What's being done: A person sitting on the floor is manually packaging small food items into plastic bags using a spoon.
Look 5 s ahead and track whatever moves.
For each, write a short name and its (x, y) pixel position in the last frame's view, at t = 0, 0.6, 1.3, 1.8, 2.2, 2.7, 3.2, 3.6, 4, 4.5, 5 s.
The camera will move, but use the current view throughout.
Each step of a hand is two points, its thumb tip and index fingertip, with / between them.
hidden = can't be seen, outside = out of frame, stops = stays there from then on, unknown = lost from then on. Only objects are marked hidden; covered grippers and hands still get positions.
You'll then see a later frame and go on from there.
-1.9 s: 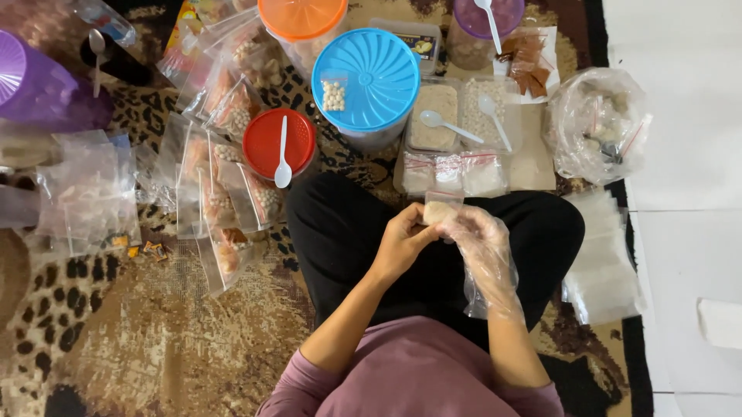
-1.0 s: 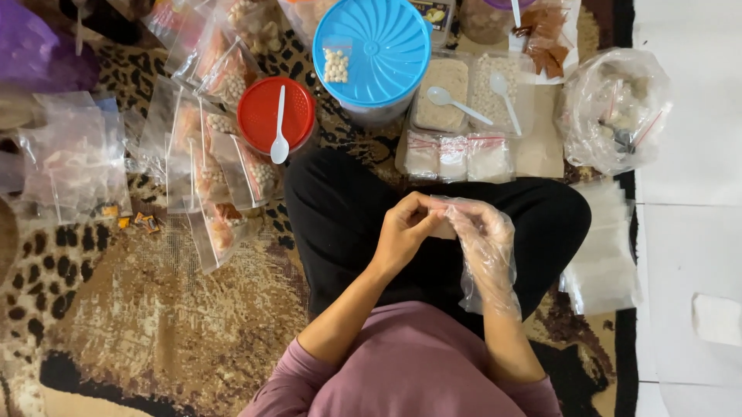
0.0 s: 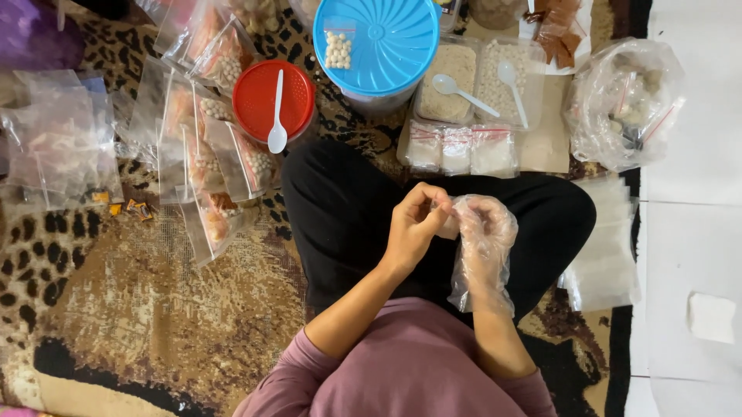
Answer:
small zip bag of beige powder: (449, 220) (447, 216) (452, 225) (460, 212) (454, 198) (411, 170) (334, 44) (336, 39) stops
left hand: (454, 203)/(453, 203) (441, 199)/(441, 201) (450, 206)/(446, 210) (459, 231)/(455, 219) (445, 212)/(442, 209) (405, 168)/(403, 161) (326, 34)/(314, 27) (330, 32)/(325, 31) (339, 31)/(337, 41) (375, 52)/(371, 53) (432, 159)/(430, 153)
right hand: (451, 205)/(459, 202) (451, 200)/(460, 201) (451, 194)/(455, 195) (474, 184)/(473, 190) (444, 211)/(454, 195) (445, 200)/(444, 195) (453, 192)/(445, 188) (453, 185)/(445, 181) (452, 184)/(445, 184) (483, 169)/(481, 165) (488, 146)/(507, 140)

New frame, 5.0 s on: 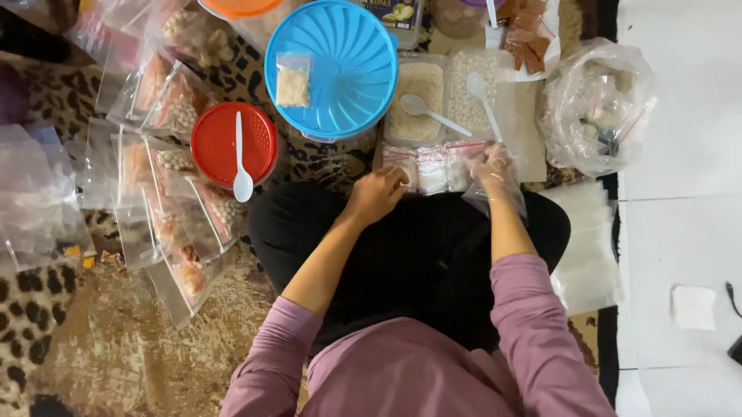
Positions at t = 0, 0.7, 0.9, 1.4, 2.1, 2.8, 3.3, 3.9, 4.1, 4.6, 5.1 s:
small clear zip bag: hidden hidden hidden hidden hidden (436, 237) (434, 250) (427, 252) (421, 260) (409, 245) (390, 218)
clear zip bag with red strip: hidden hidden hidden hidden (464, 164) (454, 204) (451, 220) (436, 227) (431, 229) (426, 226) (465, 165)
left hand: (406, 190)/(404, 183) (409, 190)/(406, 186) (409, 190)/(406, 185) (409, 192)/(405, 186) (408, 193)/(403, 187) (437, 252)/(437, 232) (433, 263)/(429, 246) (425, 266)/(417, 264) (419, 263)/(418, 267) (399, 233)/(403, 241) (370, 209)/(375, 217)
right hand: (464, 165)/(483, 158) (459, 162)/(465, 165) (463, 158)/(470, 158) (446, 167)/(465, 172) (461, 173)/(469, 164) (463, 223)/(446, 223) (439, 249)/(442, 231) (424, 259)/(427, 251) (431, 251)/(421, 250) (427, 243)/(427, 238) (461, 188)/(464, 175)

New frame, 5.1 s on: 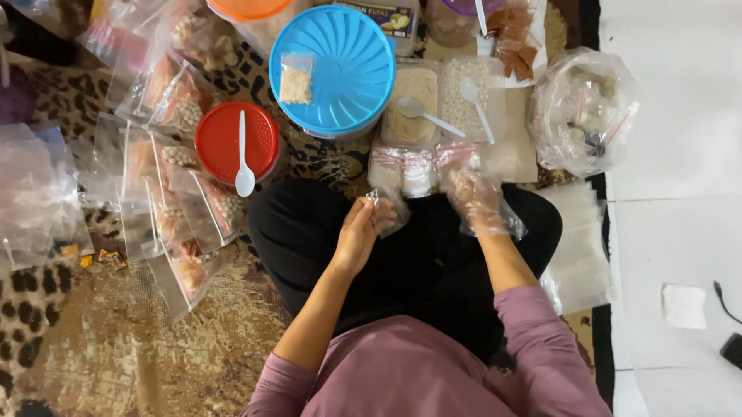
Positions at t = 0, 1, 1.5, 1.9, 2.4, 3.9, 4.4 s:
small clear zip bag: (388, 211) (396, 202) (395, 208) (406, 204) (412, 234) (393, 247) (394, 237)
large clear plastic sheet: hidden (540, 86) (416, 112) (420, 101) stops
left hand: (369, 202)/(374, 210) (386, 196)/(394, 203) (386, 199)/(392, 207) (372, 197)/(381, 204) (367, 231)/(359, 219) (402, 258)/(398, 260) (392, 256)/(379, 260)
right hand: (456, 189)/(458, 177) (533, 128)/(546, 121) (436, 127)/(444, 116) (434, 178)/(421, 175) (415, 238)/(428, 245) (402, 264)/(405, 265) (414, 248)/(411, 259)

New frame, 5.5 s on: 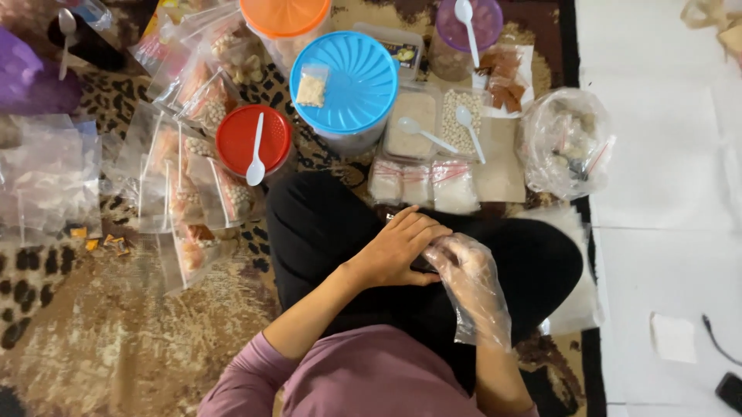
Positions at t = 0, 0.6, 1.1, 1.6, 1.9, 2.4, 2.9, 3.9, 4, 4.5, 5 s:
small clear zip bag: (431, 250) (469, 232) (443, 144) (422, 120) (426, 122) (430, 124) (427, 127) (430, 118) stops
round purple lid: (468, 22) (468, 22) (468, 22) (468, 22) (460, 16) (471, 24) (394, 61) (372, 94) stops
white plastic spoon: (470, 27) (470, 27) (470, 27) (459, 17) (453, 13) (470, 17) (389, 45) (487, 25) (484, 23) outside outside
left hand: (442, 278)/(449, 230) (484, 262)/(493, 215) (451, 153)/(450, 126) (432, 122)/(435, 112) (437, 133)/(443, 117) (437, 135)/(445, 123) (433, 136)/(441, 127) (436, 124)/(436, 111) stops
right hand: (420, 251)/(424, 250) (460, 235)/(474, 233) (486, 118)/(487, 108) (467, 50)/(466, 41) (468, 41)/(471, 43) (488, 50)/(485, 45) (415, 72)/(410, 63) (502, 27)/(505, 31) (487, 35)/(499, 35) outside/(489, 8) outside/(513, 12)

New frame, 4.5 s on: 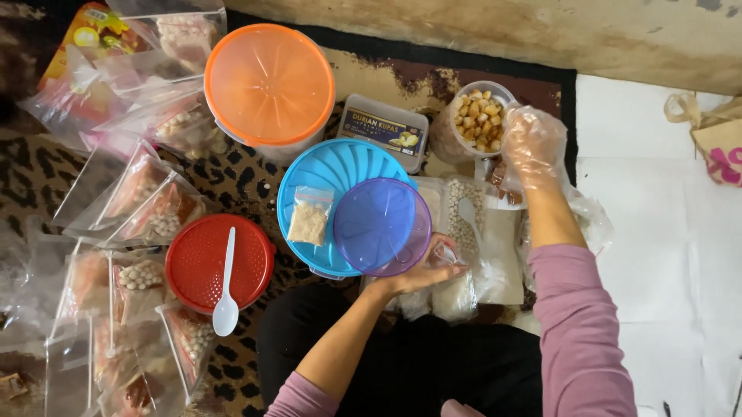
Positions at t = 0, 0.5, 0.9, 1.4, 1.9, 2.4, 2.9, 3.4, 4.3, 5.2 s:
white plastic spoon: (508, 116) (518, 114) (513, 113) (506, 112) (502, 116) (498, 119) (467, 139) (485, 126) (493, 123) (478, 127)
right hand: (511, 107)/(516, 121) (531, 116)/(543, 133) (510, 119)/(512, 127) (534, 96)/(535, 115) (487, 141)/(507, 119) (529, 113)/(518, 124) (486, 139)/(476, 143) (503, 130)/(505, 133) (507, 131)/(515, 135) (488, 128)/(505, 117)

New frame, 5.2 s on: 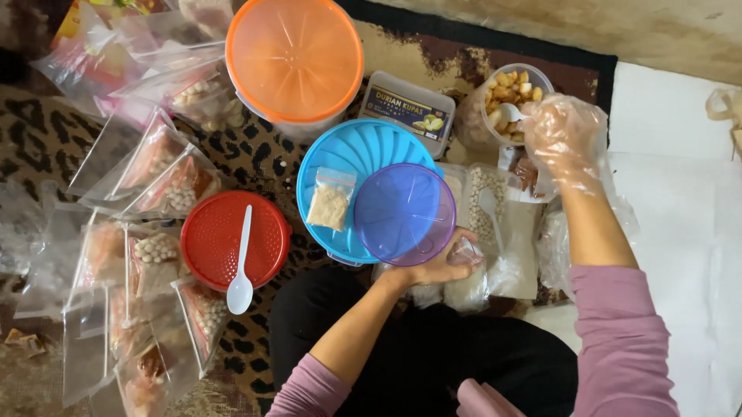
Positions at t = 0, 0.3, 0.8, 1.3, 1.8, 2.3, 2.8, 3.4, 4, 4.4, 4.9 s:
small clear zip bag: (466, 253) (467, 255) (464, 253) (466, 251) (466, 251) (473, 265) (473, 278) (505, 272) (501, 271) (502, 272) (485, 267)
white plastic spoon: (515, 115) (507, 115) (519, 116) (511, 128) (530, 131) (501, 272) (486, 283) (529, 288) (527, 283) (543, 306) (539, 299)
left hand: (471, 275)/(475, 241) (473, 274)/(476, 240) (469, 273)/(471, 238) (470, 271)/(471, 236) (477, 264)/(468, 229) (470, 288)/(478, 249) (472, 292)/(485, 265) (473, 250)/(490, 265) (476, 256)/(487, 267) (475, 255)/(498, 260) (476, 252)/(489, 259)
right hand: (523, 115)/(543, 106) (515, 110)/(530, 120) (536, 121)/(533, 128) (525, 135)/(525, 133) (544, 144)/(542, 140) (524, 275)/(518, 273) (482, 292)/(481, 282) (542, 306)/(546, 285) (558, 315)/(584, 266) (579, 336)/(594, 285) (577, 322)/(569, 282)

